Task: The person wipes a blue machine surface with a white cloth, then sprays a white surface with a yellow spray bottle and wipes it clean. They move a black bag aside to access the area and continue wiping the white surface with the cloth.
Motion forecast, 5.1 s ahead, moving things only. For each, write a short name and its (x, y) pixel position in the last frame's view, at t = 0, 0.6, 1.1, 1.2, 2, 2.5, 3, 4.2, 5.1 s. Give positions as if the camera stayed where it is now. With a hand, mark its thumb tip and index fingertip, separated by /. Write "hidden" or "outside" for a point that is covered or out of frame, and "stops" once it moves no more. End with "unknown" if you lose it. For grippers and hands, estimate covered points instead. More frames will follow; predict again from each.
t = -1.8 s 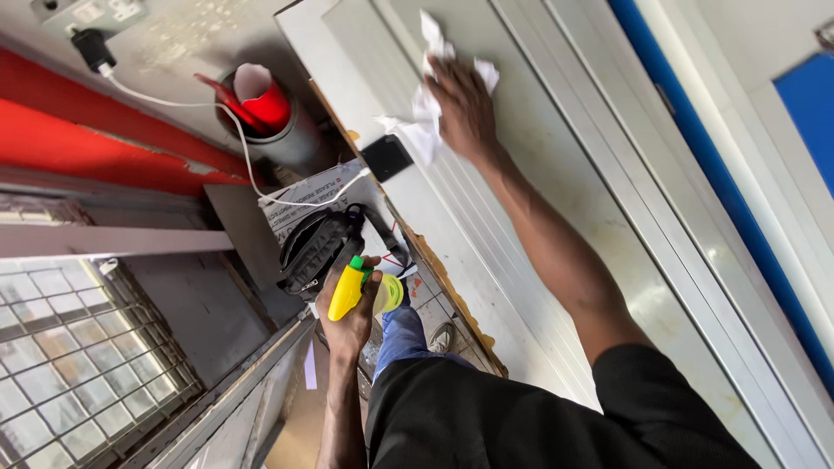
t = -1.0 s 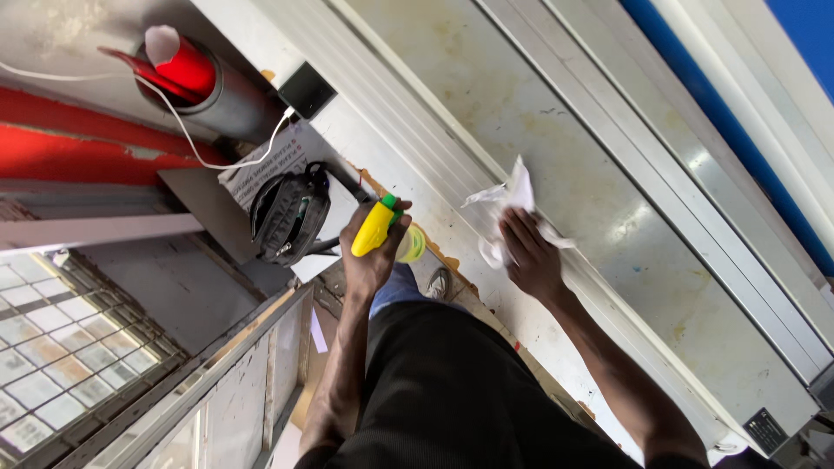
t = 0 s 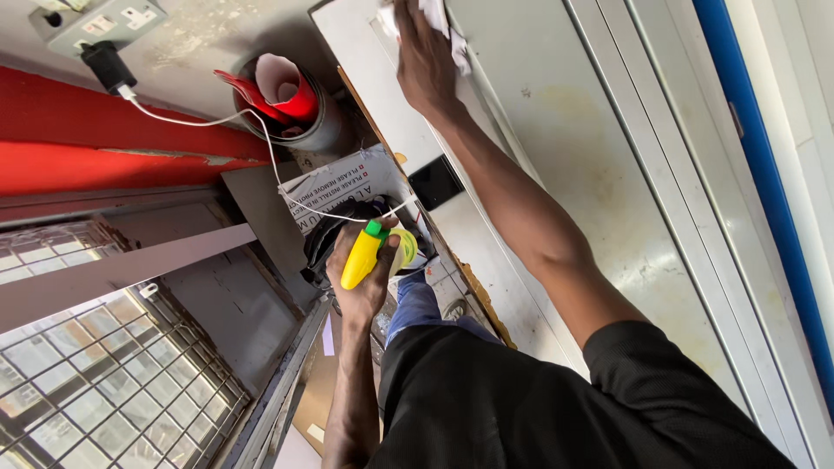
white cloth: (430, 23) (517, 66) (526, 40) (539, 49) (576, 136) (703, 368) outside (672, 459) (585, 269)
yellow spray bottle with green nozzle: (378, 253) (359, 244) (353, 256) (355, 258) (409, 309) (457, 394) (466, 389) (396, 361) (411, 359)
left hand: (396, 243)/(393, 228) (376, 236)/(373, 222) (365, 247)/(356, 234) (365, 246)/(359, 237) (428, 304)/(424, 283) (475, 391)/(474, 373) (486, 388)/(460, 376) (414, 360)/(414, 346) (425, 355)/(427, 344)
right hand: (408, 45)/outside (527, 75)/(524, 50) (519, 91)/(522, 49) (514, 84)/(537, 42) (555, 157)/(561, 125) (678, 375)/(705, 360) outside (684, 448)/(692, 461) (575, 276)/(595, 277)

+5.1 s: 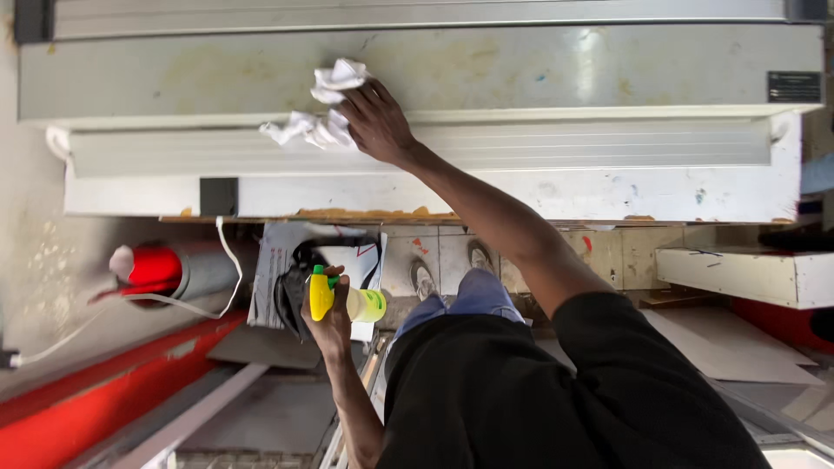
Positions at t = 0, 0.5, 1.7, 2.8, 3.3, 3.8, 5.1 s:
white cloth: (328, 111) (562, 98) (680, 9) (661, 2) (642, 5) outside outside
yellow spray bottle with green nozzle: (341, 300) (353, 280) (252, 79) (279, 7) (219, 100) (197, 104) (244, 123)
left hand: (346, 286)/(341, 279) (358, 264)/(353, 256) (266, 17)/(241, 17) outside (211, 34)/(170, 18) (190, 38)/(148, 40) (268, 83)/(239, 92)
right hand: (345, 123)/(330, 106) (570, 91)/(558, 45) outside outside (633, 28)/(646, 4) outside outside

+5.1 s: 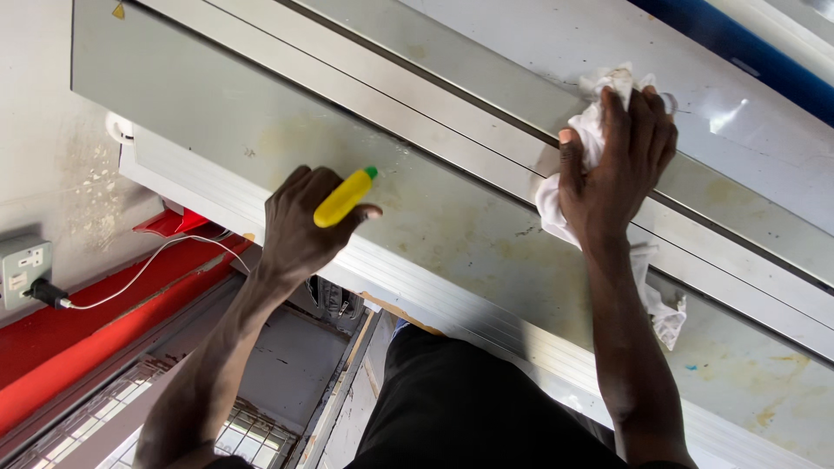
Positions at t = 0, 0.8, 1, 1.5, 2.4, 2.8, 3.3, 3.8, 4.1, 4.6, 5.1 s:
white cloth: (589, 163) (434, 187) (441, 186) (481, 207) (529, 250) (559, 269) (580, 240) (582, 239) (584, 236) (584, 235) (593, 242)
yellow spray bottle with green nozzle: (339, 202) (299, 275) (260, 274) (258, 202) (250, 176) stops
left hand: (383, 212)/(347, 206) (328, 277)/(304, 252) (275, 281)/(233, 261) (260, 203)/(200, 182) (467, 234)/(466, 236) (456, 260)/(459, 240) (394, 144)/(408, 136) (417, 156)/(431, 125) (404, 158)/(413, 115) (419, 161)/(424, 150) (454, 181)/(459, 169)
right hand: (567, 138)/(606, 95) (465, 214)/(447, 173) (471, 215)/(457, 179) (452, 182)/(444, 163) (548, 253)/(543, 218) (690, 224)/(699, 186) (463, 179)/(461, 168) (438, 192)/(431, 148) (446, 164)/(430, 154) (444, 161)/(440, 162) (474, 172)/(468, 169)

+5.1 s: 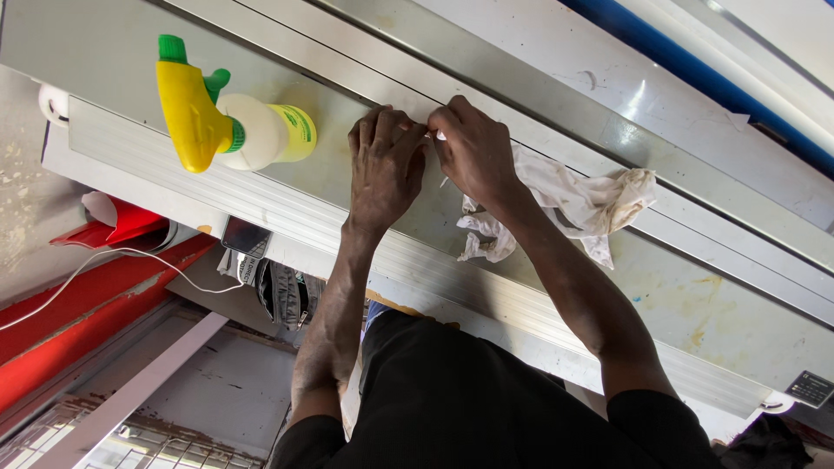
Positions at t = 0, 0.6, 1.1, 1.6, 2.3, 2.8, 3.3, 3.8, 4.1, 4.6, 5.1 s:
white cloth: (550, 195) (554, 192) (535, 205) (552, 194) (534, 201) (556, 199) (558, 203) (551, 206) (539, 207) (540, 211) (522, 183)
left hand: (423, 153)/(427, 141) (405, 168)/(412, 149) (435, 177)/(440, 148) (309, 198)/(299, 183) (438, 148)/(435, 145) (432, 158)/(439, 145) (435, 152)/(441, 143) (405, 168)/(402, 148) (338, 185)/(315, 178) (313, 137)/(213, 126) (308, 149)/(232, 121)
right hand: (440, 145)/(436, 139) (456, 149)/(440, 131) (481, 162)/(462, 156) (461, 156)/(437, 144) (467, 143)/(454, 133) (466, 170)/(453, 140) (490, 176)/(472, 163) (492, 174)/(461, 160) (470, 153)/(441, 139) (471, 151)/(464, 156) (426, 164)/(410, 141)

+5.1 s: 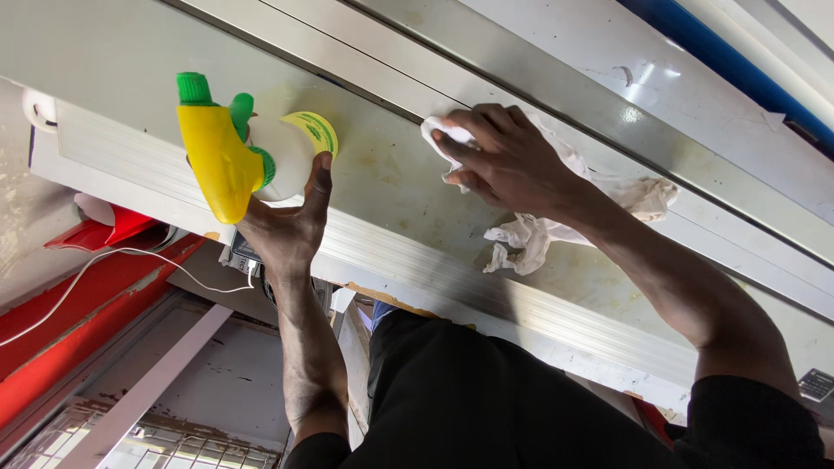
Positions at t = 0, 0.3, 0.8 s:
white cloth: (554, 195) (571, 194) (564, 190)
right hand: (450, 172)/(432, 147) (427, 170)/(432, 138) (447, 142)/(448, 133)

